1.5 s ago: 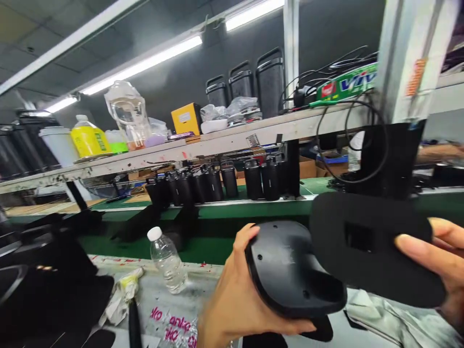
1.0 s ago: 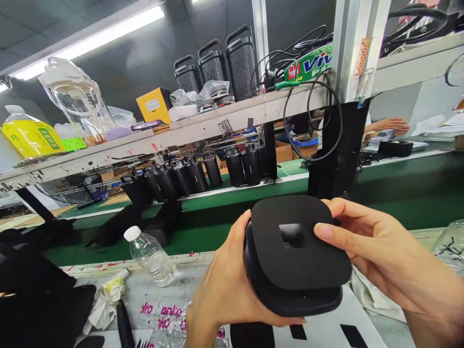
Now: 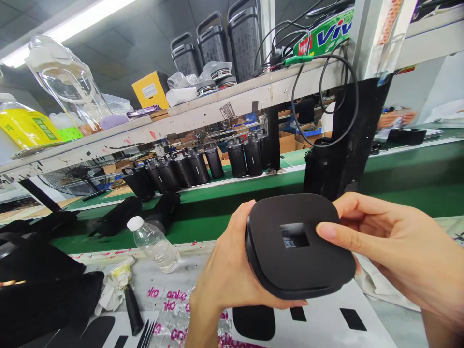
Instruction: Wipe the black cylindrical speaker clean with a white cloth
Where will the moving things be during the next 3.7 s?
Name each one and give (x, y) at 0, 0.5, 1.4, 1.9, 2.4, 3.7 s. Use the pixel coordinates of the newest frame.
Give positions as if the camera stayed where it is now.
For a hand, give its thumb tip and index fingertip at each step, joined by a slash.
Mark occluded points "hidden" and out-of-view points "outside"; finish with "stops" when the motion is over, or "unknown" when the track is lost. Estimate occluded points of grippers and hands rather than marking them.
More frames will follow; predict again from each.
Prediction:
black cylindrical speaker: (296, 253) (297, 252) (301, 253) (306, 254) (336, 286) (278, 249)
black adhesive pad with square cutout: (302, 242) (303, 243) (306, 245) (310, 249) (362, 288) hidden
left hand: (303, 304)/(264, 202) (303, 304)/(261, 201) (306, 307)/(256, 197) (306, 308)/(262, 197) outside/(327, 232) (200, 227)/(214, 211)
right hand: (318, 235)/(323, 228) (318, 238)/(323, 230) (318, 236)/(323, 230) (318, 237)/(327, 236) (365, 245)/(418, 275) (287, 277)/(263, 209)

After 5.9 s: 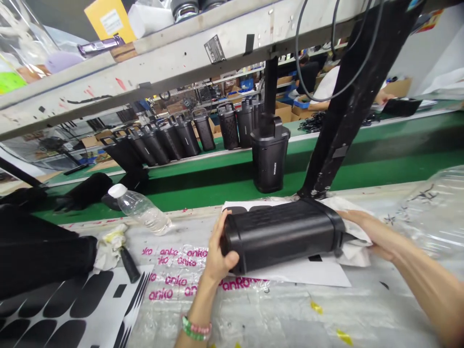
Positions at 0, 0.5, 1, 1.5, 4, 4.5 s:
white cloth: (352, 237) (332, 191) (262, 251) (248, 261) hidden hidden
left hand: (234, 251)/(226, 211) (255, 262)/(226, 210) unknown
right hand: (327, 209)/(324, 218) (330, 215)/(323, 214) (243, 266)/(234, 245) (280, 252)/(269, 251) unknown

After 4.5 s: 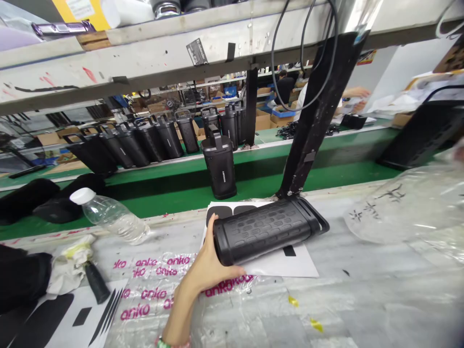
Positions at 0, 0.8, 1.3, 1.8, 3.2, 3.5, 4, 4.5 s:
black cylindrical speaker: (268, 231) (272, 223) (276, 226) (270, 234) (280, 254) (292, 252) (288, 255) (285, 257)
white cloth: hidden (249, 243) (245, 240) (354, 245) (326, 234) (258, 265) (280, 257) (284, 252)
left hand: (241, 268)/(214, 215) (235, 260)/(216, 215) (235, 259)/(218, 216) (241, 271)/(222, 219) (245, 294)/(217, 230) (246, 297)/(220, 230) (245, 294)/(228, 235) (246, 296)/(219, 230)

